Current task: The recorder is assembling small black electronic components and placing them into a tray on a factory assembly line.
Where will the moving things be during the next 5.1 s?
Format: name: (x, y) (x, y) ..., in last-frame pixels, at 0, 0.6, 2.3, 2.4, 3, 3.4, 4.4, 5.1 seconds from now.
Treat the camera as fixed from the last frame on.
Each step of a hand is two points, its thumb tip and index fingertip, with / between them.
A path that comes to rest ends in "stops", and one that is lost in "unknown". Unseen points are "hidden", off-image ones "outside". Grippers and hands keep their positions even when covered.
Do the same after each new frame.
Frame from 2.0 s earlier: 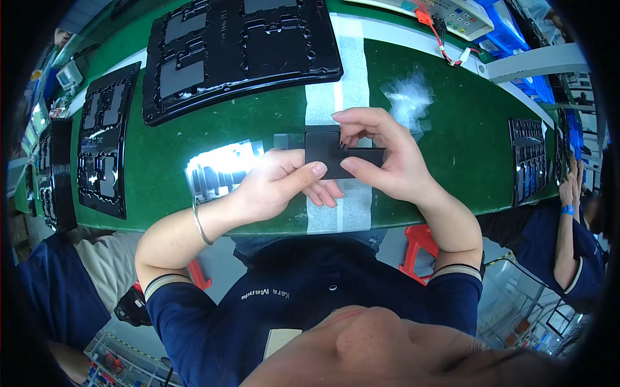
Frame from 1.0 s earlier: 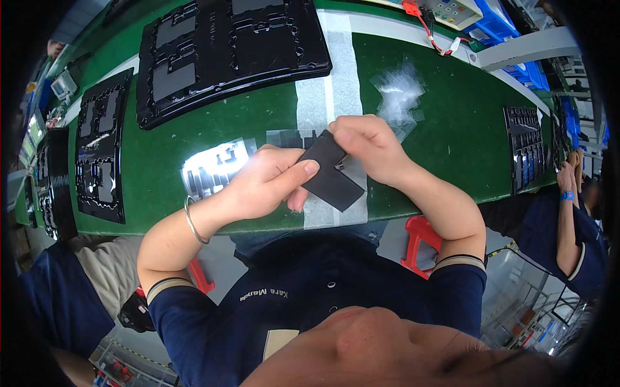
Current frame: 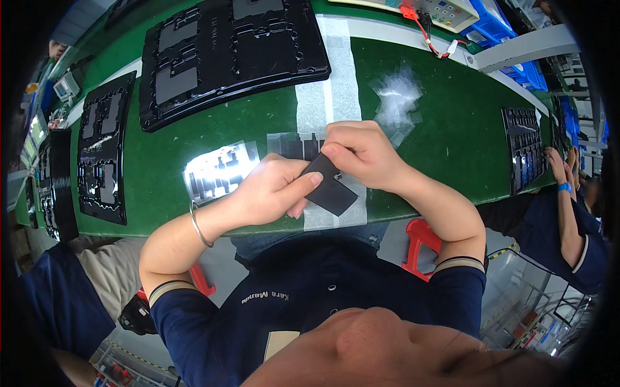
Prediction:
black L-shaped battery: (325, 188) (329, 183) (324, 191) (326, 194) (325, 168) (324, 153) (325, 150) (353, 117)
clear strip of black stickers: (298, 147) (298, 147) (298, 147) (298, 147) (298, 147) (298, 147) (298, 147) (312, 158)
left hand: (320, 176)/(303, 201) (313, 166)/(310, 198) (317, 178)/(298, 205) (318, 179)/(298, 205) (310, 160)/(303, 187) (310, 158)/(327, 172) (312, 152)/(321, 171) (304, 170)/(312, 152)
right hand: (322, 149)/(333, 156) (354, 156)/(321, 124) (326, 152)/(345, 160) (324, 151)/(344, 160) (332, 148)/(331, 140) (340, 152)/(326, 104) (335, 149)/(320, 106) (371, 126)/(371, 113)

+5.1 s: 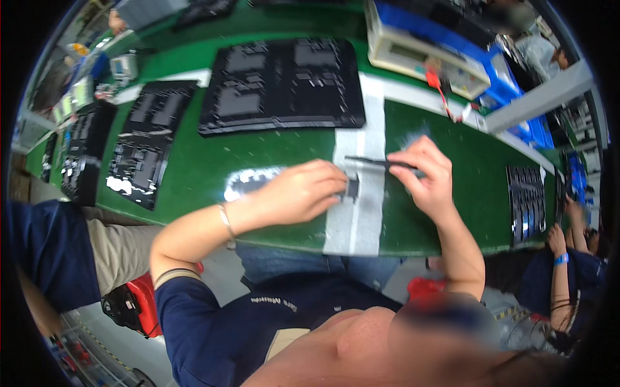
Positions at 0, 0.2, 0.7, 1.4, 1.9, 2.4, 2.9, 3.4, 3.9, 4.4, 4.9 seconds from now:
black L-shaped battery: (380, 163) (391, 179) (390, 209) (384, 213) (382, 215) (383, 215) (382, 216) (382, 213) (380, 215) (381, 215) (390, 204)
clear strip of black stickers: (346, 187) (343, 183) (344, 190) (344, 192) (345, 192) (346, 191) (345, 191) (344, 191) (342, 191) (344, 189) (355, 166)
left hand: (333, 201)/(342, 187) (321, 208)/(339, 192) (321, 226)/(343, 204) (325, 221)/(337, 210) stops
right hand: (392, 171)/(394, 161) (398, 190)/(401, 176) (391, 242)/(387, 201) (387, 244)/(377, 205) (386, 243)/(377, 207) (382, 243)/(380, 209) (382, 244)/(379, 209) (384, 240)/(378, 207) (384, 243)/(375, 207) (386, 245)/(373, 211) (383, 198)/(386, 182)

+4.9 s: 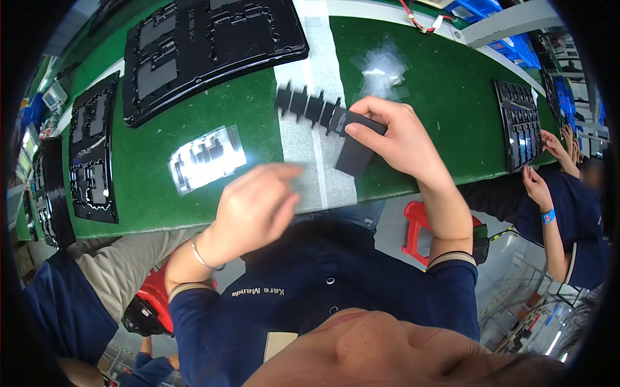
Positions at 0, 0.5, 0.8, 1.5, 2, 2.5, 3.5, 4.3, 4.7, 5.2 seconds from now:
black L-shaped battery: (358, 141) (300, 206) (292, 208) (319, 190) (326, 161) (296, 194) (304, 187) (297, 198) (289, 204) (301, 199)
clear strip of black stickers: (303, 104) (305, 149) (328, 127) stops
left hand: (294, 200)/(289, 190) (298, 205)/(268, 171) (289, 208)/(261, 179) (318, 194)/(313, 187) (359, 212)/(328, 167) (290, 203)/(276, 160) (293, 193)/(265, 162) (273, 205)/(273, 179) (268, 203)/(272, 184) (278, 199)/(289, 181)
right hand: (348, 136)/(348, 115) (328, 170)/(331, 169) (349, 141)/(359, 145) (321, 196)/(323, 183) (325, 177)/(335, 168) (310, 203)/(320, 187) (298, 216)/(331, 167) (320, 194)/(322, 185) (313, 199)/(317, 180) (322, 204)/(328, 177)

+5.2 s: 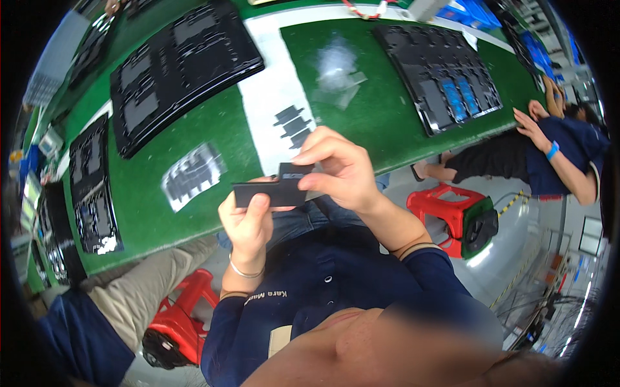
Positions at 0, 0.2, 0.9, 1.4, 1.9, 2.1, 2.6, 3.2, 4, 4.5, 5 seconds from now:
black L-shaped battery: (278, 192) (272, 197) (267, 195) (267, 192) (286, 179) (239, 105) (217, 57) stops
black tray with blue and gray batteries: (441, 75) (441, 75) (441, 75) (441, 75) (441, 75) (441, 75) (441, 75) (459, 62) (465, 66) (466, 66) (462, 73)
left hand: (258, 197)/(267, 180) (259, 200)/(271, 183) (254, 197)/(262, 176) (254, 191)/(265, 174) (279, 194)/(279, 177) (227, 124)/(225, 107) (200, 77)/(200, 61) (206, 71)/(207, 62) (208, 75)/(207, 64) (206, 77)/(207, 65) (234, 55)/(244, 42)
right hand: (297, 191)/(296, 164) (310, 189)/(310, 164) (307, 151)/(299, 161) (293, 160)/(301, 161) (303, 151)/(309, 152) (334, 150)/(338, 147) (420, 130)/(432, 114) (469, 111)/(478, 102) (479, 110)/(488, 102) (483, 110)/(493, 105) (476, 119)/(488, 117)

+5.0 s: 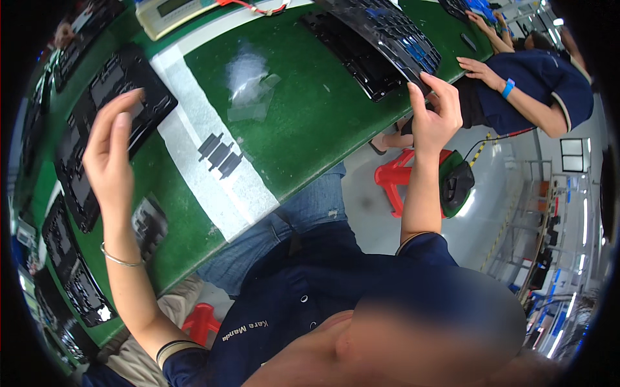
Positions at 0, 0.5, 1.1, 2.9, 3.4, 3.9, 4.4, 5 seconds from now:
clear strip of black stickers: (220, 156) (220, 156) (220, 156) (220, 156) (220, 156) (220, 156) (220, 156) (230, 199)
black tray with blue and gray batteries: (383, 37) (374, 33) (306, 77) (340, 75) (355, 42) stops
left hand: (130, 112)/(138, 93) (350, 27)/(342, 25) (204, 83)/(219, 90) (158, 256)/(159, 222) (181, 274)/(183, 246) (192, 277)/(194, 254) (169, 380)/(168, 375) (189, 213)/(194, 181)
right hand: (411, 81)/(424, 75) (366, 99)/(385, 89) (355, 162)/(362, 163) (405, 106)/(389, 100) (417, 59)/(410, 56) (397, 73)/(415, 64) (260, 182)/(239, 159) (255, 211)/(241, 214)

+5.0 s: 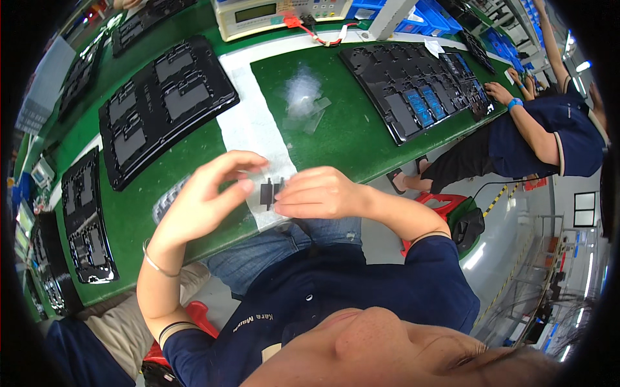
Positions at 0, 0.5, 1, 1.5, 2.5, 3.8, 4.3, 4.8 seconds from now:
black L-shaped battery: (131, 145) (131, 145) (131, 145) (131, 145) (134, 144) (243, 159) (254, 164) (264, 186)
clear strip of black stickers: (274, 193) (248, 151) (262, 180) (260, 175) (241, 156) stops
clear backing film piece: hidden hidden (249, 183) (254, 182) (299, 98) hidden hidden hidden
left hand: (247, 187)/(257, 164) (237, 155)/(231, 129) (248, 178)/(250, 164) (256, 169)/(259, 160) (131, 153)/(120, 135) (236, 150)/(232, 140) (244, 160)/(254, 172) (257, 174)/(251, 190)
right hand: (294, 208)/(282, 206) (261, 173)/(244, 155) (282, 184)/(273, 181) (277, 180)/(264, 169) (298, 82)/(297, 70) (260, 151)/(261, 130) (258, 130)/(260, 141) (245, 152)/(267, 165)

